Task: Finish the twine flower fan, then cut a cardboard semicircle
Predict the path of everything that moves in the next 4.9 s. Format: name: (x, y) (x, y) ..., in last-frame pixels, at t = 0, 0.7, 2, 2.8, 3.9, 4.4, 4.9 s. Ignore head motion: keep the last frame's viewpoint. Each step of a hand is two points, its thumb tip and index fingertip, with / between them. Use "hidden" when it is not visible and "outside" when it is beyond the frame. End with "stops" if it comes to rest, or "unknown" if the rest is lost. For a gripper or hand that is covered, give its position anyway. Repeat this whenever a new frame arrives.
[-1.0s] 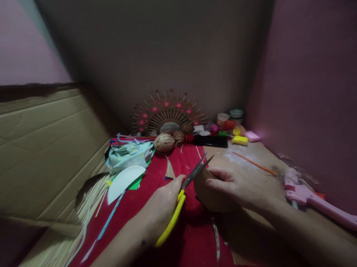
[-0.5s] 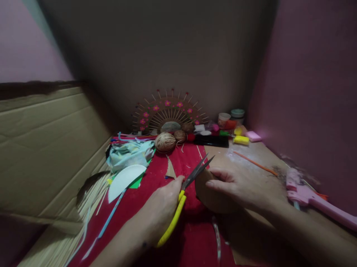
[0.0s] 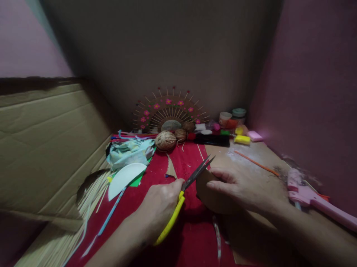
yellow-handled scissors: (182, 191) (179, 185) (183, 193) (177, 175) (147, 166) (164, 173) (179, 182)
cardboard semicircle with red-and-white printed back: (213, 192) (213, 189) (211, 192) (214, 186) (177, 168) (192, 185) (206, 195)
thin cardboard offcut strip: (218, 238) (218, 238) (218, 238) (218, 238) outside outside hidden
left hand: (177, 196)/(182, 192) (182, 192)/(187, 179) (178, 200)/(184, 197) (196, 187)/(190, 183) (170, 171)/(161, 165) (184, 184)/(181, 168) (196, 198)/(195, 178)
right hand: (209, 185)/(204, 187) (208, 181)/(202, 180) (207, 183)/(203, 184) (212, 174)/(204, 169) outside (195, 180)/(189, 170) (204, 177)/(199, 173)

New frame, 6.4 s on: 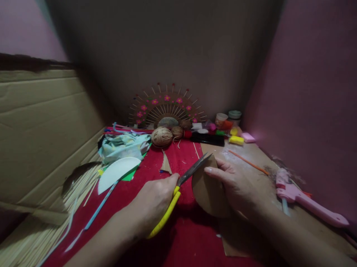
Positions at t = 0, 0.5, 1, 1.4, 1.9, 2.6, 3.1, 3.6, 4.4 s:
yellow-handled scissors: (178, 186) (177, 187) (174, 180) (177, 185) (175, 187) (174, 185) (174, 187) (169, 174) (176, 183)
cardboard semicircle with red-and-white printed back: (209, 186) (210, 187) (210, 187) (209, 188) (209, 189) (209, 192) (209, 193) (210, 190) (209, 183)
left hand: (177, 191)/(178, 192) (173, 192)/(175, 192) (174, 186)/(180, 174) (175, 190)/(179, 186) (171, 193)/(175, 191) (173, 189)/(177, 188) (170, 192)/(173, 193) (172, 184)/(173, 178) (177, 188)/(180, 185)
right hand: (207, 171)/(200, 163) (208, 171)/(201, 165) (206, 172)/(201, 168) (205, 175)/(198, 167) (205, 176)/(197, 168) (204, 179)/(197, 173) (203, 180)/(197, 176) (206, 172)/(204, 172) (210, 163)/(209, 162)

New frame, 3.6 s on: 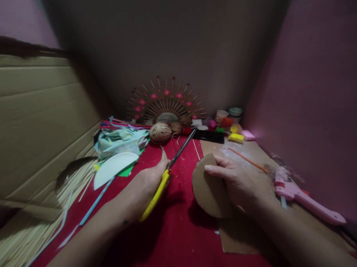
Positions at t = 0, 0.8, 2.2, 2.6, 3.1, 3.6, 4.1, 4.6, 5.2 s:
yellow-handled scissors: (168, 170) (175, 180) (170, 172) (175, 180) (174, 182) (175, 182) (168, 165) (159, 161) (177, 171)
cardboard semicircle with red-and-white printed back: (210, 187) (209, 180) (209, 180) (208, 180) (209, 181) (209, 180) (204, 167) (185, 174) (229, 142)
left hand: (171, 180)/(172, 174) (176, 185)/(179, 181) (170, 180)/(175, 165) (174, 186)/(177, 181) (172, 188)/(175, 185) (172, 187)/(173, 185) (181, 165)/(184, 175) (181, 170)/(175, 173) (180, 179)/(181, 169)
right hand: (207, 169)/(204, 169) (211, 160)/(209, 159) (210, 161)/(208, 161) (209, 163)/(202, 157) (209, 165)/(202, 158) (209, 164)/(203, 160) (207, 171)/(201, 164) (206, 172)/(201, 175) (223, 143)/(220, 143)

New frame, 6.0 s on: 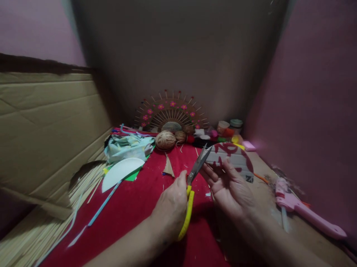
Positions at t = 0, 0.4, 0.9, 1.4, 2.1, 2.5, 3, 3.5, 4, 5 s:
yellow-handled scissors: (189, 185) (188, 184) (185, 185) (185, 184) (179, 178) (184, 182) (183, 184) (182, 181) (183, 184) (180, 180)
cardboard semicircle with red-and-white printed back: (229, 160) (228, 161) (227, 161) (226, 161) (225, 160) (223, 162) stops
left hand: (185, 192)/(186, 173) (183, 190)/(186, 177) (181, 193)/(184, 190) (182, 193)/(185, 182) (179, 185)/(179, 169) (183, 192)/(186, 176) (181, 192)/(184, 187) (180, 191)/(182, 182) (182, 194)/(184, 179) (180, 189)/(182, 178)
right hand: (223, 158)/(224, 160) (221, 159)/(221, 159) (221, 160)/(221, 159) (220, 161)/(219, 161) (218, 162)/(219, 162) (217, 163)/(216, 164) (215, 165)/(216, 165) (215, 166)/(216, 165) (215, 167)/(213, 165) (216, 166)/(220, 165)

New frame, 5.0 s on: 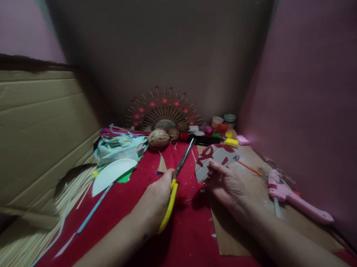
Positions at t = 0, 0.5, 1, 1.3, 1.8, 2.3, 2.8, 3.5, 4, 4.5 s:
yellow-handled scissors: (174, 179) (179, 184) (180, 186) (180, 186) (174, 179) (181, 187) (181, 187) (175, 180) (179, 186) (180, 187)
cardboard semicircle with red-and-white printed back: (215, 160) (214, 161) (213, 162) (213, 162) (212, 164) (211, 165) (211, 165) (210, 166) stops
left hand: (174, 188)/(175, 176) (176, 196)/(178, 176) (178, 194)/(180, 184) (177, 193)/(179, 189) (173, 190)/(175, 176) (179, 195)/(180, 175) (179, 195)/(181, 185) (173, 192)/(177, 182) (176, 197)/(178, 178) (177, 194)/(180, 186)
right hand: (209, 162)/(213, 161) (208, 164)/(211, 163) (206, 165)/(208, 164) (206, 166)/(207, 163) (208, 167)/(213, 164) (207, 167)/(209, 162) (205, 168)/(206, 164) (205, 169)/(209, 166) (208, 169)/(211, 162) (205, 169)/(207, 165)

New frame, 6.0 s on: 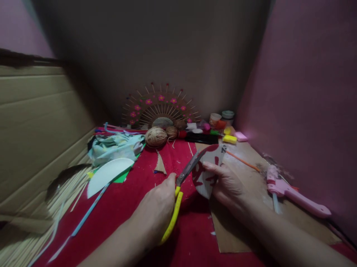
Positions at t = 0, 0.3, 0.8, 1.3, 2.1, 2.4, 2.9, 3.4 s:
yellow-handled scissors: (178, 185) (178, 185) (176, 186) (178, 184) (178, 190) (178, 192) (178, 193) (175, 193)
cardboard semicircle with red-and-white printed back: (208, 168) (208, 169) (208, 169) (212, 169) (207, 177) (208, 179) (210, 181) (211, 184)
left hand: (176, 197)/(177, 178) (175, 197)/(177, 185) (172, 196)/(174, 195) (176, 194)/(176, 173) (175, 203)/(178, 192) (175, 200)/(179, 186) (172, 199)/(175, 182) (170, 198)/(176, 188)
right hand: (203, 165)/(203, 160) (202, 165)/(202, 160) (203, 163)/(202, 159) (209, 160)/(208, 155) (204, 167)/(203, 163) (205, 171)/(203, 170) (205, 174)/(200, 170) (205, 176)/(200, 174)

